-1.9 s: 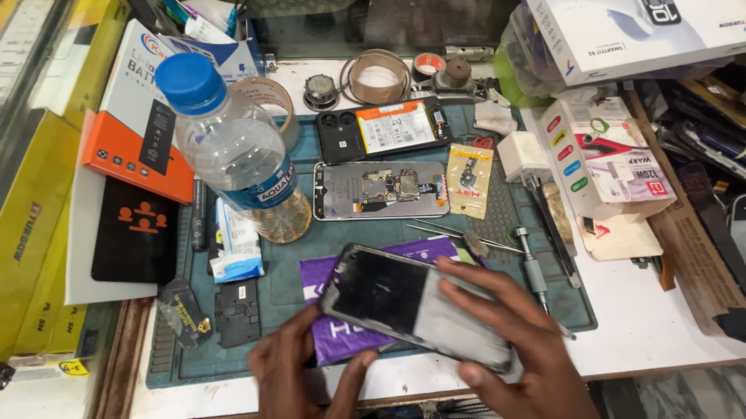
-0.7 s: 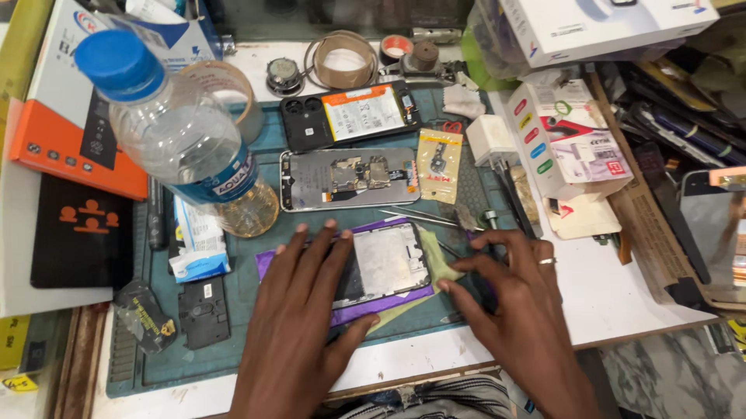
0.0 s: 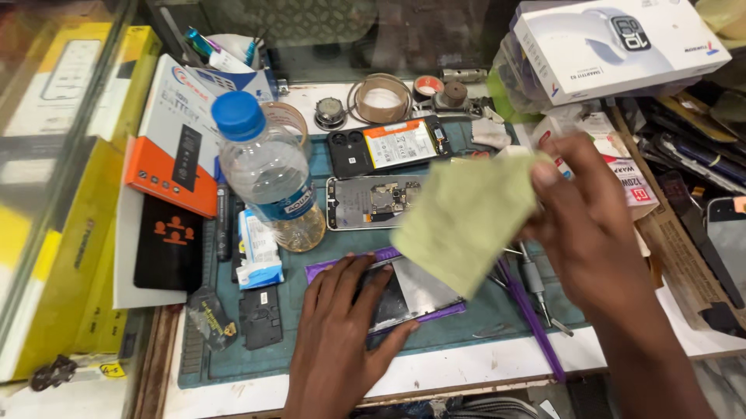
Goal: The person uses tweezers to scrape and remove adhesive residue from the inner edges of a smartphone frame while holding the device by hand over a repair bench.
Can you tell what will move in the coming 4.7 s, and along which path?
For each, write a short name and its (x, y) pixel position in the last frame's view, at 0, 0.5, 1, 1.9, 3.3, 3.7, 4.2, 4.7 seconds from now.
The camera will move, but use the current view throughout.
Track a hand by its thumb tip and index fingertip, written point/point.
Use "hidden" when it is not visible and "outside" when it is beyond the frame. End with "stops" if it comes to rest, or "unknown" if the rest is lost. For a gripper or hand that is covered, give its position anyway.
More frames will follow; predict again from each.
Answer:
green cleaning cloth: (469, 221) (369, 158) (366, 167) stops
silver metal tweezers: (513, 250) (513, 250) (513, 250) (576, 196) (503, 337) (499, 334) (498, 335) (486, 307)
left hand: (411, 322)/(382, 270) (409, 335)/(376, 275) (404, 337)/(373, 270) (426, 322)/(404, 277) (430, 330)/(433, 289) (435, 337)/(431, 295) (436, 334)/(432, 292) (438, 331)/(432, 292)
right hand: (541, 166)/(536, 165) (393, 121)/(406, 92) (502, 271)/(496, 253) (559, 203)/(576, 191) (482, 324)/(484, 306) (475, 321)/(477, 310) (474, 322)/(478, 313) (469, 307)/(469, 298)

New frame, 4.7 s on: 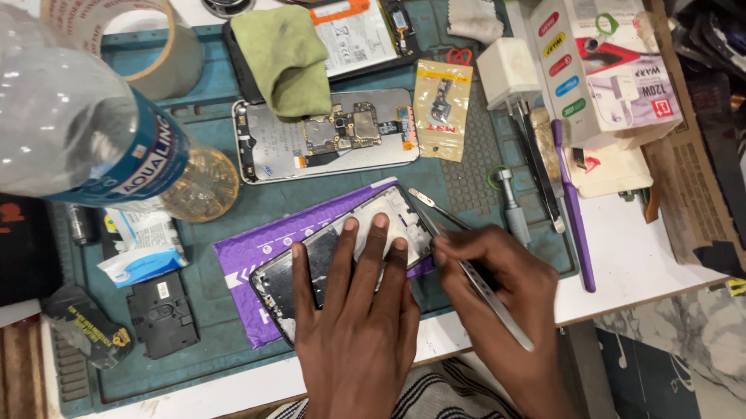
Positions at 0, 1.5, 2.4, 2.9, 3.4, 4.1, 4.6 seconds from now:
silver metal tweezers: (472, 274) (463, 251) (448, 254) (449, 252) (442, 264) (445, 250) (443, 248)
left hand: (406, 294)/(397, 246) (403, 292)/(399, 246) (402, 296)/(395, 244) (404, 297)/(394, 246) (408, 300)/(393, 267) (406, 297)/(389, 248) (407, 296)/(390, 247)
right hand: (446, 261)/(446, 250) (436, 237)/(439, 233) (421, 224)/(423, 221) (416, 223)/(418, 220) (400, 229)/(404, 223) stops

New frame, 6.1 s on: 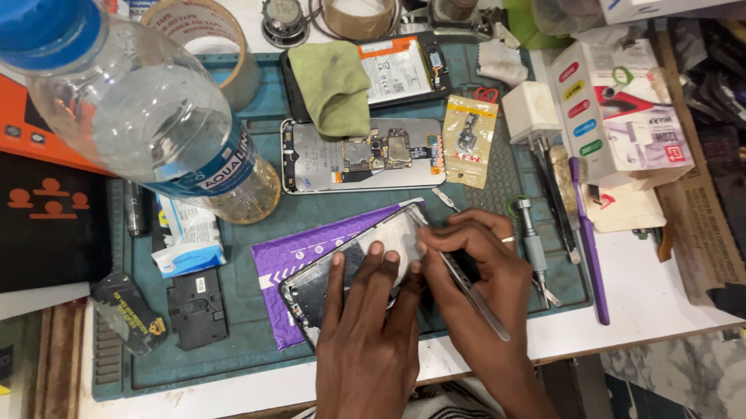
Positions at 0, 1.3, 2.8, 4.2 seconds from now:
silver metal tweezers: (459, 275) (509, 330) (484, 299) (487, 280)
left hand: (409, 304)/(411, 266) (420, 307)/(422, 254) (405, 308)/(416, 254) (410, 308)/(426, 254)
right hand: (429, 249)/(427, 236) (475, 294)/(480, 294) (458, 271)/(459, 271) (456, 248)/(452, 245)

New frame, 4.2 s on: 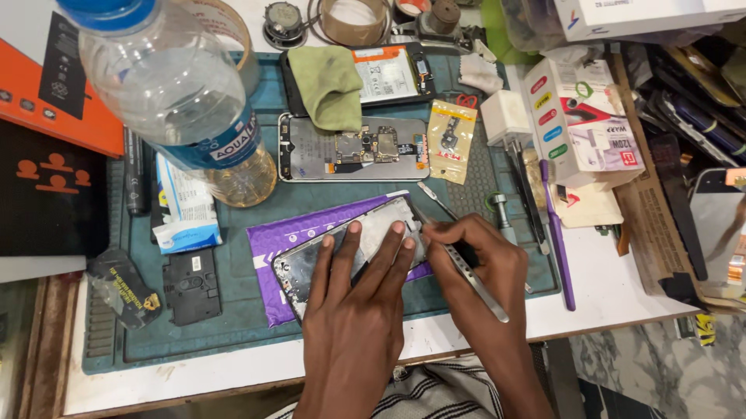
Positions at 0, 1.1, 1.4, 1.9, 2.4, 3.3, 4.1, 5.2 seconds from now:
silver metal tweezers: (462, 265) (443, 254) (453, 255) (454, 259) (434, 257) (420, 260) (412, 268) (363, 323)
left hand: (391, 293)/(406, 241) (389, 292)/(400, 254) (390, 292)/(406, 244) (391, 289)/(403, 246) (388, 290)/(393, 265) (378, 298)/(383, 269) (378, 303)/(384, 268) (336, 343)/(336, 315)
right hand: (434, 236)/(430, 233) (415, 228)/(415, 226) (424, 225)/(423, 223) (413, 229)/(417, 228) (396, 234)/(401, 230) (382, 241)/(382, 239) (377, 243)/(379, 240) (318, 299)/(322, 296)

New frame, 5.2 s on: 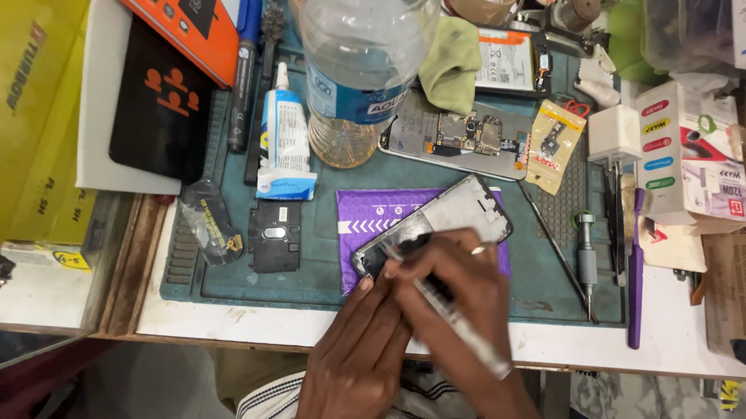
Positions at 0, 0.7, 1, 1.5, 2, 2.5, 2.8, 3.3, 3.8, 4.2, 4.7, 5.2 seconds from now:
black and silver smartphone frame: (432, 233) (429, 234) (430, 230) (433, 236) (432, 237) (431, 235) (429, 238) (429, 235) (422, 237) (430, 248) (462, 256) (498, 209)
silver metal tweezers: (448, 312) (462, 301) (456, 296) (441, 307) (443, 302) (445, 288) (455, 295) (452, 290) (445, 287) (565, 291) (550, 276) (542, 273)
left hand: (400, 324)/(407, 297) (399, 332)/(409, 295) (400, 328)/(407, 300) (393, 343)/(403, 307) (392, 340)/(401, 310) (394, 340)/(406, 307) (390, 344)/(403, 309) (390, 342)/(400, 312) (384, 340)/(398, 303) (394, 322)/(322, 234) (453, 329)/(406, 226) (511, 184)/(485, 91)
right hand: (401, 277)/(409, 275) (418, 265)/(427, 263) (399, 272)/(404, 270) (384, 274)/(391, 273) (379, 278)/(382, 277) (374, 269)/(382, 270) (383, 265)/(387, 263) (374, 284)/(381, 283) (372, 257)/(377, 252) (492, 252)/(514, 251) (510, 238)/(511, 207) (507, 254)/(518, 212)

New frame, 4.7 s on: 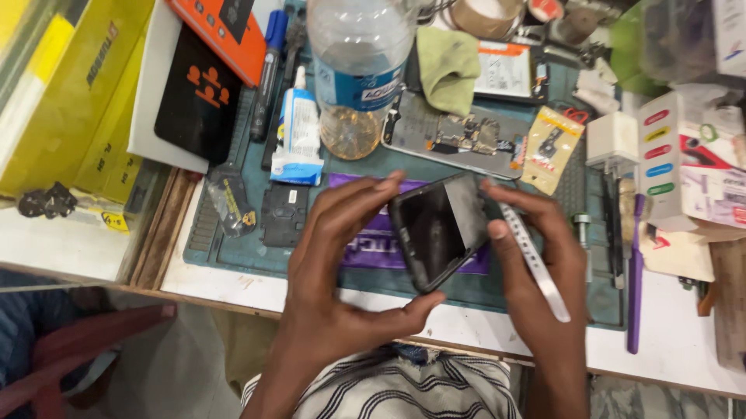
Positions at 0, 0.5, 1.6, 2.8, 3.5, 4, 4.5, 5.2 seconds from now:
black and silver smartphone frame: (441, 230) (472, 187) (423, 252) (419, 258) (424, 262) (420, 265) stops
silver metal tweezers: (533, 258) (525, 256) (451, 271) (441, 292) (458, 342) (455, 369) (458, 391) (474, 397)
left hand: (431, 297)/(382, 194) (464, 154)/(460, 83) (355, 188)/(424, 161) (327, 197)/(430, 167) (361, 191)/(435, 168) (352, 192)/(423, 169) (349, 194)/(418, 172) (352, 189)/(419, 174)
right hand: (495, 223)/(498, 194) (490, 236)/(505, 198) (420, 240)/(431, 244) (403, 269)/(430, 279) (419, 317)/(443, 327) (429, 351)/(458, 368) (434, 379)/(465, 397) (439, 386)/(467, 395)

